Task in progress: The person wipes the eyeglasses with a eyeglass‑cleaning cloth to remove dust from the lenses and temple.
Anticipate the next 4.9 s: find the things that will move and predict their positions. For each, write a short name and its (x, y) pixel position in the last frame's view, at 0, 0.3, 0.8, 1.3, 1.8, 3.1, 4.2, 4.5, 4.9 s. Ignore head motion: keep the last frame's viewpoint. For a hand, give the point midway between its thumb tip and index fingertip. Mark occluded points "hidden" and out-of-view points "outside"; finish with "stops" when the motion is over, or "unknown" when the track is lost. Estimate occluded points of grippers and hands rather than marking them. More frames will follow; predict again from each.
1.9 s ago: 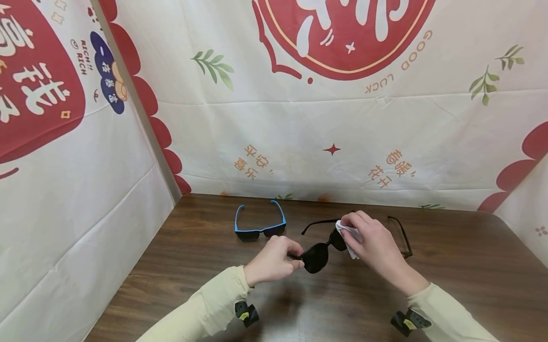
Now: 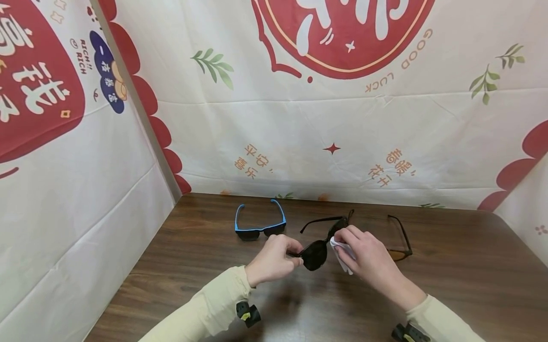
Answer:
black sunglasses: (326, 241) (325, 242) (328, 245) (327, 243) (326, 248) (329, 250) (333, 223) (333, 226) (330, 230)
white cleaning cloth: (342, 255) (351, 254) (346, 244) (343, 262) (354, 254) (354, 245) (333, 253) stops
left hand: (312, 261) (311, 262) (312, 266) (313, 263) (312, 268) (314, 270) (321, 244) (322, 250) (318, 256)
right hand: (345, 245) (352, 242) (348, 233) (344, 248) (355, 238) (357, 232) (352, 242) (351, 239) (346, 239)

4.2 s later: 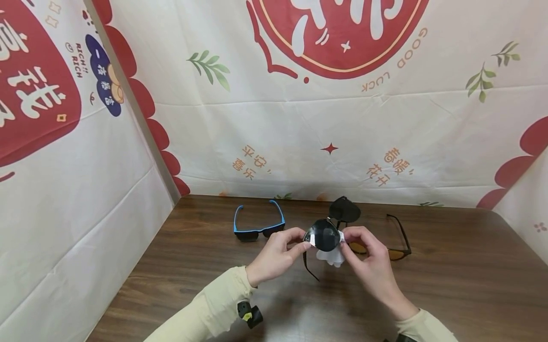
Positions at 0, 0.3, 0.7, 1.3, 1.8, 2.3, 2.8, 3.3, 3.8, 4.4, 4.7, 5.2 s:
black sunglasses: (331, 223) (331, 226) (328, 230) (325, 238) (329, 240) (328, 242) (327, 242) (328, 243) (327, 241) (333, 239) (333, 235) (335, 235)
white cleaning cloth: (331, 254) (332, 251) (332, 251) (328, 256) (322, 256) (315, 269) (323, 260) (314, 255) (318, 253) (322, 250) (324, 255) (328, 245)
left hand: (320, 244) (321, 250) (317, 256) (316, 264) (314, 264) (313, 263) (310, 263) (309, 263) (308, 261) (317, 258) stops
right hand: (350, 242) (349, 239) (344, 239) (334, 244) (326, 242) (317, 255) (331, 245) (319, 241) (326, 251) (326, 235) (324, 250) (336, 236)

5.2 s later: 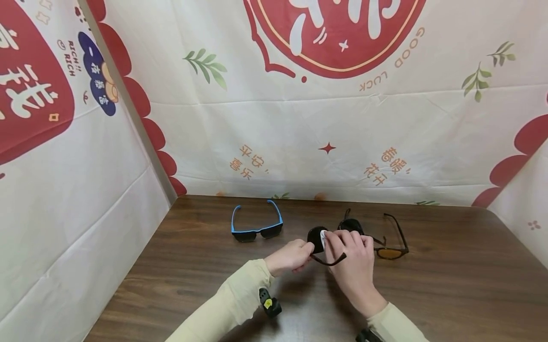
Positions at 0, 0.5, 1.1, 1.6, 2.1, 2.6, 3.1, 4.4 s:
white cleaning cloth: (326, 245) (318, 253) (327, 249) (315, 246) (326, 255) (320, 248) (327, 262) (352, 249)
right hand: (334, 236) (322, 248) (336, 239) (322, 244) (336, 243) (326, 238) (332, 253) (361, 234)

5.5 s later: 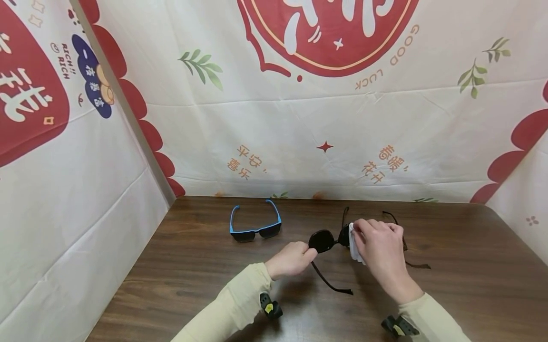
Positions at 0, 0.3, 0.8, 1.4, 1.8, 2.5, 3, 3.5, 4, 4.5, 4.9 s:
black sunglasses: (336, 242) (335, 241) (338, 245) (338, 243) (339, 245) (339, 242) (339, 244) (337, 241) (337, 244) (330, 240) (314, 233)
white cleaning cloth: (355, 244) (352, 257) (363, 257) (354, 255) (364, 261) (355, 257) (367, 259) (353, 257) (364, 252) (352, 243) (372, 231)
left hand: (319, 258) (319, 257) (321, 261) (323, 260) (322, 261) (323, 259) (322, 260) (321, 257) (321, 260) (315, 255) (300, 250)
right hand: (362, 230) (354, 240) (371, 243) (358, 235) (368, 245) (357, 239) (375, 242) (356, 240) (372, 235) (365, 226) (388, 213)

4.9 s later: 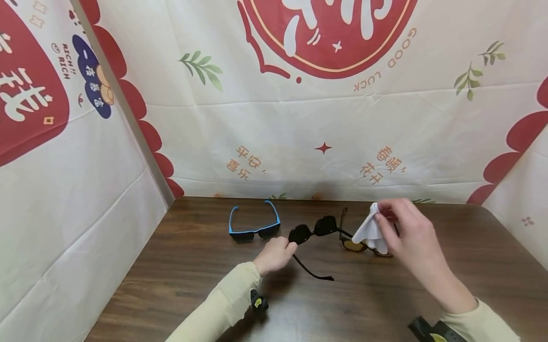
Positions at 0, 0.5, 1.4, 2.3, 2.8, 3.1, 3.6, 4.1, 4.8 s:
black sunglasses: (313, 234) (301, 227) (310, 233) (313, 234) (307, 230) (304, 226) (299, 224) (300, 225) (307, 231)
white cleaning cloth: (371, 231) (384, 244) (358, 250) (351, 246) (355, 256) (359, 262) (358, 269) (354, 267) (354, 261)
left hand: (299, 250) (289, 244) (293, 248) (294, 248) (290, 245) (288, 242) (285, 242) (286, 242) (291, 247)
right hand: (386, 213) (394, 224) (362, 234) (359, 231) (361, 239) (363, 245) (364, 253) (361, 253) (359, 243)

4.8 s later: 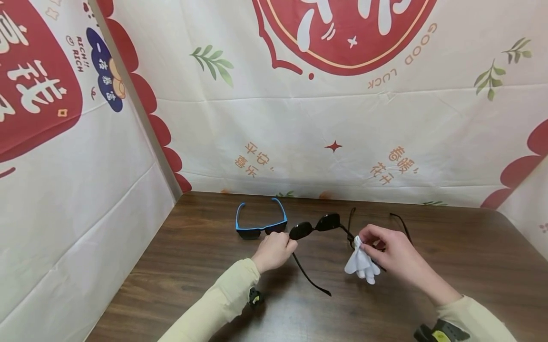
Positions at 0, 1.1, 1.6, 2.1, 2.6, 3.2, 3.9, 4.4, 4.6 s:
black sunglasses: (314, 230) (323, 235) (315, 231) (304, 226) (309, 234) (316, 242) (316, 241) (321, 240) (325, 242)
white cleaning cloth: (362, 262) (361, 260) (370, 272) (378, 272) (360, 275) (338, 285) (327, 315) (314, 293) (312, 282)
left hand: (298, 246) (303, 248) (296, 245) (289, 241) (293, 246) (301, 254) (302, 252) (307, 257) (312, 258)
right hand: (368, 245) (363, 241) (370, 251) (377, 254) (360, 260) (340, 273) (325, 296) (314, 277) (314, 267)

